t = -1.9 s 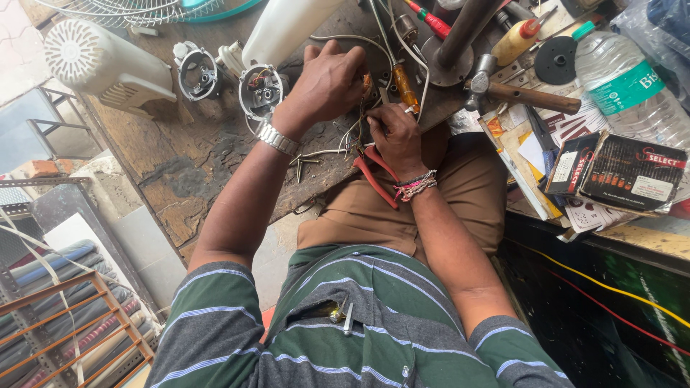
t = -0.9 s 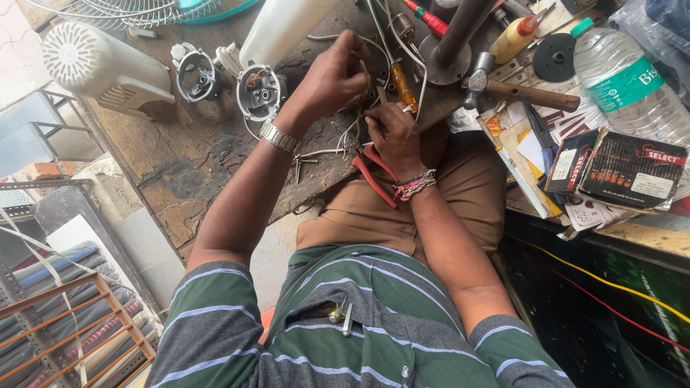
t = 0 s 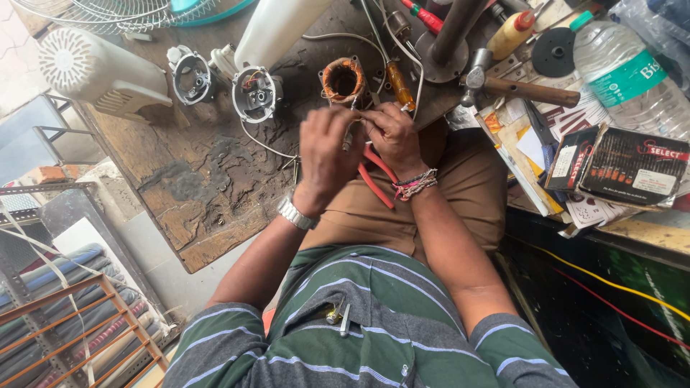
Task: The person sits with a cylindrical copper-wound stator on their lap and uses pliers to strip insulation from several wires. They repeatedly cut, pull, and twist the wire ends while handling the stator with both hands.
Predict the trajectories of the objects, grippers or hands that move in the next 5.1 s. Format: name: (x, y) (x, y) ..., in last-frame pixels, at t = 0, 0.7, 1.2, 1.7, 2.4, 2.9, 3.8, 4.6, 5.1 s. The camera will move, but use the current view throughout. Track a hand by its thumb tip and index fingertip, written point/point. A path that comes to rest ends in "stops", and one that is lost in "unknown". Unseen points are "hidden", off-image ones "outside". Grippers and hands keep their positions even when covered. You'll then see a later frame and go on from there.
right hand: (364, 122)/(361, 113) (373, 109)/(374, 104) (374, 109)/(375, 104) (383, 114)/(382, 106) (365, 138)/(361, 135) (376, 128)/(374, 131) (370, 119)/(366, 123) (363, 121)/(364, 114) (360, 123)/(363, 117)

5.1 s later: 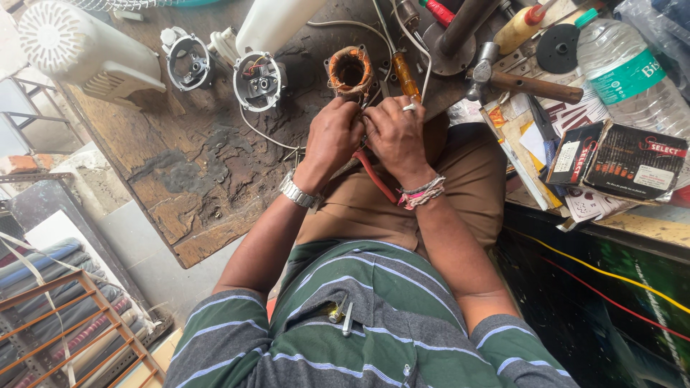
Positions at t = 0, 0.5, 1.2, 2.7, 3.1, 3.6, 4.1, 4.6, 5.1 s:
red-handled pliers: (371, 166) (368, 154) (432, 190) (380, 155) (381, 159) (394, 159) (382, 168) (380, 169) (359, 168)
yellow wire piece: hidden hidden hidden hidden hidden hidden (329, 141) (311, 137) (320, 132)
left hand: (359, 120)/(356, 115) (350, 112)/(351, 115) (353, 111)/(351, 112) (350, 108)/(350, 109) (341, 102)/(345, 106) (344, 110)/(344, 107) (326, 126)/(330, 123) (307, 129)/(312, 120) (321, 127)/(322, 120)
right hand: (365, 118)/(367, 112) (368, 197)/(379, 165) (430, 226)/(436, 212) (375, 184)/(374, 184) (397, 179)/(384, 186) (397, 189)/(385, 180) (384, 203)/(375, 189) (383, 205)/(375, 190) (361, 202)/(361, 182)

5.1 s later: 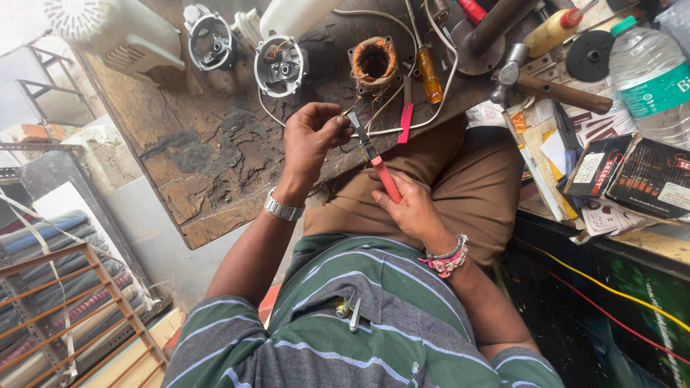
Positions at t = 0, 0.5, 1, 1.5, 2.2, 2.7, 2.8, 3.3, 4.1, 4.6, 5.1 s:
red-handled pliers: (376, 161) (376, 158) (374, 161) (377, 162) (377, 161) (398, 162) (398, 162) (400, 166) (408, 162) (403, 162) (429, 148)
yellow wire piece: (337, 122) (340, 124) (341, 125) (342, 131) (341, 134) (327, 108) (326, 110) (316, 117) stops
blue wire piece: hidden hidden hidden hidden hidden (364, 129) (364, 129) (366, 126) (365, 129) (312, 104) (270, 135)
left hand: (340, 117)/(340, 109) (341, 118)/(344, 113) (341, 119)/(345, 116) (344, 114)/(350, 118) (339, 110)/(344, 118) (323, 103)/(326, 106) (323, 104)/(325, 106) (358, 130)/(354, 120) (358, 135)/(367, 132) (305, 117)/(310, 114) (267, 139)/(267, 134)
right hand: (374, 195)/(374, 176) (373, 194)/(373, 173) (372, 196)/(372, 172) (377, 192)/(376, 177) (375, 194)/(368, 181) (394, 192)/(391, 180) (394, 192)/(392, 180) (396, 194)/(394, 176) (398, 191)/(396, 177) (397, 196)/(397, 170) (411, 181)/(416, 158)

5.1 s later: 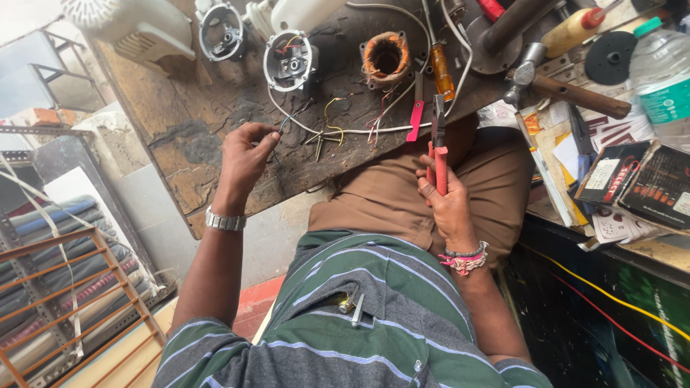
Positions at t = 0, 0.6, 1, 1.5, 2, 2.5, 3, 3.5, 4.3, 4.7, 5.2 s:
red-handled pliers: (439, 149) (451, 102) (430, 46) stops
blade with pink handle: (418, 107) (418, 107) (418, 107) (384, 105) (383, 105) (382, 104) hidden hidden (388, 104) stops
blue wire piece: (280, 130) (273, 135) (267, 139) stops
red wire piece: (376, 126) (376, 126) (376, 126) hidden hidden hidden hidden hidden (382, 99) (386, 99) (390, 96)
left hand: (276, 134)/(277, 130) (320, 115)/(317, 106) (356, 108)/(355, 89) (355, 117)/(354, 101) (365, 108)/(361, 92) (366, 108)/(363, 91) (387, 101)/(377, 89) (390, 100)/(380, 97) (380, 104)/(376, 102) (379, 103)/(375, 102) (386, 110)/(385, 117)
right hand: (420, 182)/(425, 158) (449, 144)/(455, 109) (419, 82)/(420, 65) (400, 78)/(396, 72) (410, 78)/(407, 63) (401, 76)/(399, 71) (415, 74)/(418, 69) (412, 81)/(414, 77) (398, 72)/(401, 80) (416, 65)/(414, 75) (417, 72)/(416, 84)

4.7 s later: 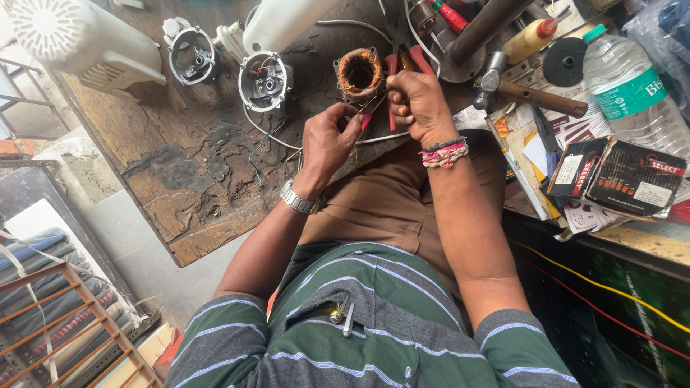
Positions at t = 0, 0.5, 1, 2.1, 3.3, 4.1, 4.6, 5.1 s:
red-handled pliers: (403, 56) (403, 56) (403, 56) (403, 56) (396, 49) (468, 135) (399, 176) (366, 161)
yellow wire piece: (306, 127) (306, 127) (306, 127) (318, 121) (320, 127) stops
red wire piece: (365, 112) (369, 109) (358, 165) (357, 171) (350, 167) (350, 167) (350, 167) hidden
left hand: (359, 116)/(356, 115) (366, 122)/(365, 129) (366, 125)/(366, 128) (317, 107)/(313, 99) (320, 128)/(320, 124) (319, 128)/(318, 125) (321, 128)/(321, 127) (321, 130)/(323, 130)
right hand: (392, 77)/(391, 87) (394, 84)/(394, 95) (374, 170)/(370, 166) (384, 183)/(379, 187) (421, 68)/(435, 67) (460, 175)/(459, 165) (399, 216)/(393, 196) (370, 194)/(366, 170)

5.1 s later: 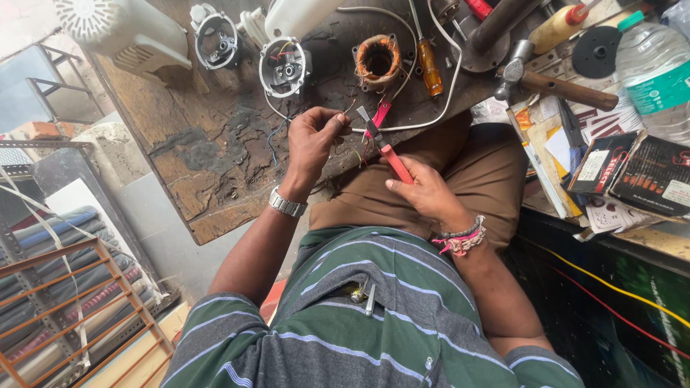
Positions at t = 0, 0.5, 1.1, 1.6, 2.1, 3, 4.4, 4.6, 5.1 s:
red-handled pliers: (386, 150) (381, 148) (379, 150) (380, 151) (385, 147) (461, 65) (434, 50) stops
yellow wire piece: (342, 116) (344, 121) (345, 119) (346, 121) (350, 123) (351, 110) (354, 115) (355, 117) (356, 120)
left hand: (341, 116)/(344, 117) (341, 119)/(344, 122) (344, 118)/(349, 124) (346, 120)/(349, 121) (346, 121)/(351, 122) (351, 110)/(353, 104) (353, 113)/(357, 120) (352, 118)/(356, 124) (354, 122)/(356, 126)
right hand: (388, 183)/(385, 159) (382, 180)/(381, 161) (379, 179)/(388, 168) (378, 180)/(388, 171) (382, 174)/(389, 163) (453, 105)/(465, 60) (363, 105)/(360, 111) (364, 104)/(362, 107) (362, 105)/(361, 105)

